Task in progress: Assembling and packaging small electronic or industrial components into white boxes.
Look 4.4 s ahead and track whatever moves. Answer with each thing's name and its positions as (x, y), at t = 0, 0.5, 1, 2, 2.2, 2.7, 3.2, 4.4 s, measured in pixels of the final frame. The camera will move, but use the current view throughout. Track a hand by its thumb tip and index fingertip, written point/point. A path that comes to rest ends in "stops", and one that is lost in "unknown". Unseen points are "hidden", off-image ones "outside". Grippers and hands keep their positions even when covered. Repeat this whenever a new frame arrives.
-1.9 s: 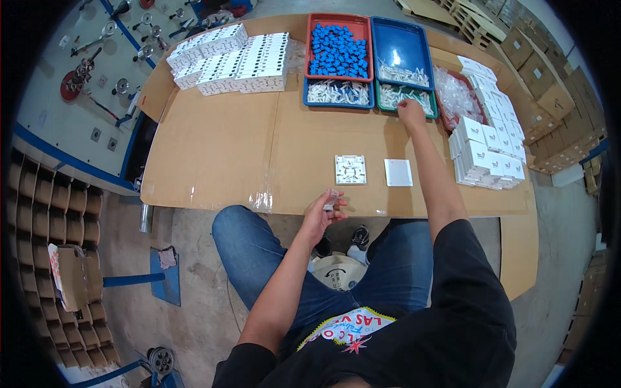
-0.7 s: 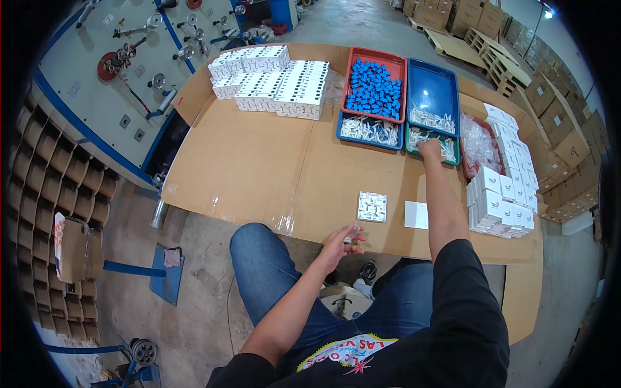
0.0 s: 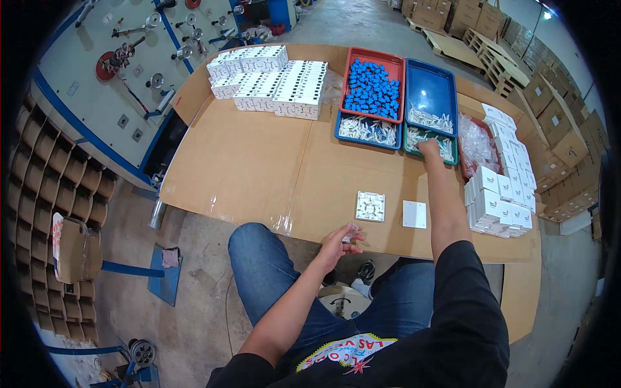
small white fastener: hidden (433, 142) (368, 220) hidden hidden hidden hidden hidden
small white fastener: hidden hidden hidden hidden hidden hidden (440, 117) (359, 236)
right hand: (417, 146)/(426, 145) (427, 140)/(430, 144) (373, 217)/(375, 216) (397, 183)/(393, 185) (426, 149)/(426, 149) (443, 123)/(436, 120) (441, 117)/(441, 117) (363, 238)/(363, 233)

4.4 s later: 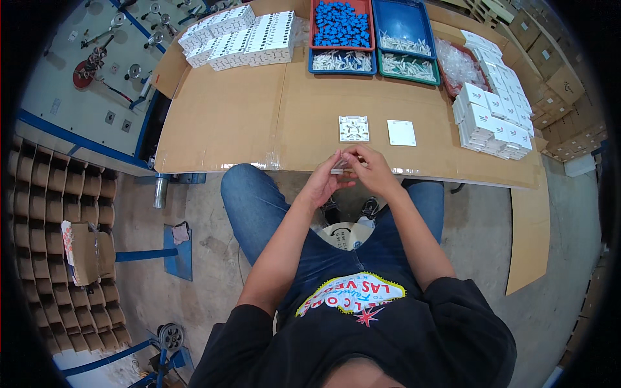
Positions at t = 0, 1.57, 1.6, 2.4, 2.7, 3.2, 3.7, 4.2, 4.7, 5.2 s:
small clear plastic bag: (339, 167) (347, 163) (347, 163) (353, 176) (350, 175) (352, 174) (352, 177) (347, 175) (350, 167) (349, 165)
left hand: (335, 150)/(353, 157) (341, 157)/(342, 153) (341, 158)/(342, 153) (351, 171)/(352, 170) (350, 170)/(351, 169) (350, 168)/(350, 168) (351, 173)/(350, 171) (349, 167)/(349, 168) (345, 160)/(346, 159) (343, 156)/(344, 155)
right hand: (347, 159)/(346, 155) (356, 159)/(355, 156) (356, 159)/(354, 156) (358, 172)/(355, 166) (354, 169)/(352, 165) (356, 165)/(353, 165) (361, 180)/(358, 178) (359, 179)/(355, 177) (361, 160)/(360, 157) (357, 159)/(355, 158)

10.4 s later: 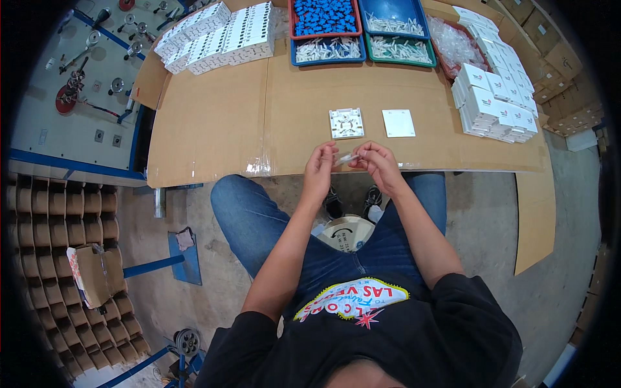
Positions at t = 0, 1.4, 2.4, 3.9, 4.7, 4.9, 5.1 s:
small clear plastic bag: (346, 159) (347, 156) (344, 122) (347, 130) stops
left hand: (332, 149)/(336, 148) (340, 158)/(338, 151) (339, 126)/(336, 121) (353, 142)/(344, 129) (356, 142)/(338, 119) (357, 144)/(335, 113) (357, 143)/(334, 112)
right hand: (361, 151)/(359, 153) (355, 159)/(351, 150) (353, 121)/(354, 117) (359, 130)/(359, 130) (365, 127)/(359, 126) (359, 88)/(354, 87) (349, 36)/(346, 34)

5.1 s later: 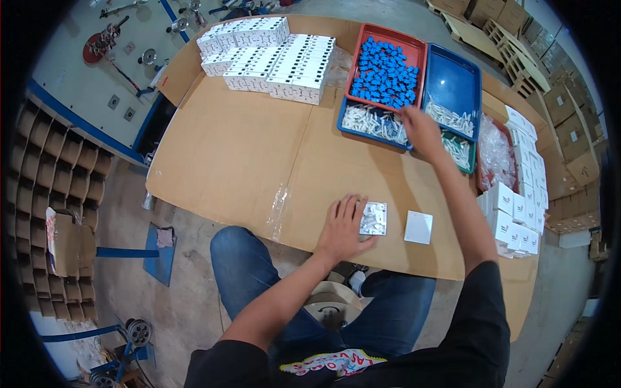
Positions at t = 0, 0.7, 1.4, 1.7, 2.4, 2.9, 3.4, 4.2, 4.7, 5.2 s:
white square plastic box base: (372, 218) (372, 218) (372, 218) (372, 218) (372, 218) (372, 218) (366, 218) (354, 249) (349, 262) (352, 267)
white square box lid: (418, 227) (418, 227) (418, 227) (418, 227) (418, 227) (418, 227) (418, 227) (415, 241) (400, 262) (367, 272)
small blue plastic connector: hidden (401, 49) (415, 179) (402, 187) (365, 205) (359, 205) (357, 205) (349, 230) (364, 249) hidden
left hand: (373, 235)/(362, 198) (373, 238)/(363, 203) (374, 237)/(359, 195) (375, 233)/(352, 196) (372, 233)/(355, 198) (368, 231)/(355, 198) (364, 224)/(354, 199) (359, 257)/(347, 219) (335, 244)/(360, 232) (345, 245)/(367, 244)
right hand: (403, 118)/(400, 113) (399, 52)/(400, 45) (412, 185)/(421, 182) (403, 195)/(410, 184) (367, 210)/(368, 198) (362, 212)/(362, 203) (366, 218)/(370, 205) (420, 241)/(427, 235) (425, 253)/(403, 234) (358, 280)/(371, 255)

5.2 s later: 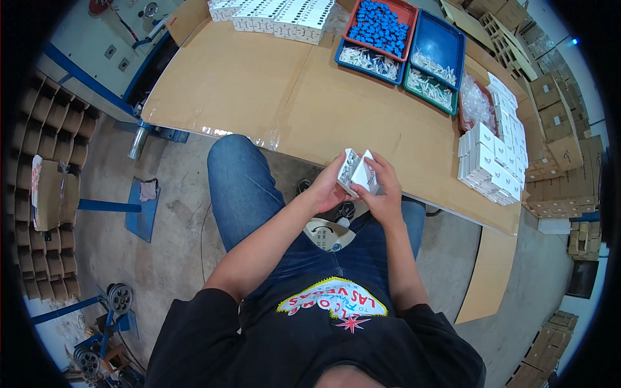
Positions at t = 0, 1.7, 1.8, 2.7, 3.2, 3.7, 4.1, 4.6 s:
white square plastic box base: (349, 173) (355, 166) (364, 164) (358, 172) (372, 167) (381, 162) (370, 124) outside
white square box lid: (366, 174) (360, 159) (369, 158) (374, 160) (389, 167) hidden hidden hidden
left hand: (342, 153)/(362, 158) (345, 156)/(355, 151) (352, 164)/(354, 153) (358, 167)/(358, 164) (350, 159)/(360, 158) (322, 116)/(322, 113) (288, 95)/(278, 84) (292, 97)/(278, 86)
right hand: (355, 186)/(369, 158) (365, 171)/(370, 159) (380, 166)/(378, 158) (364, 174)/(365, 166) (360, 171)/(369, 158) (389, 165)/(391, 160) (377, 123)/(382, 116) (331, 0)/outside

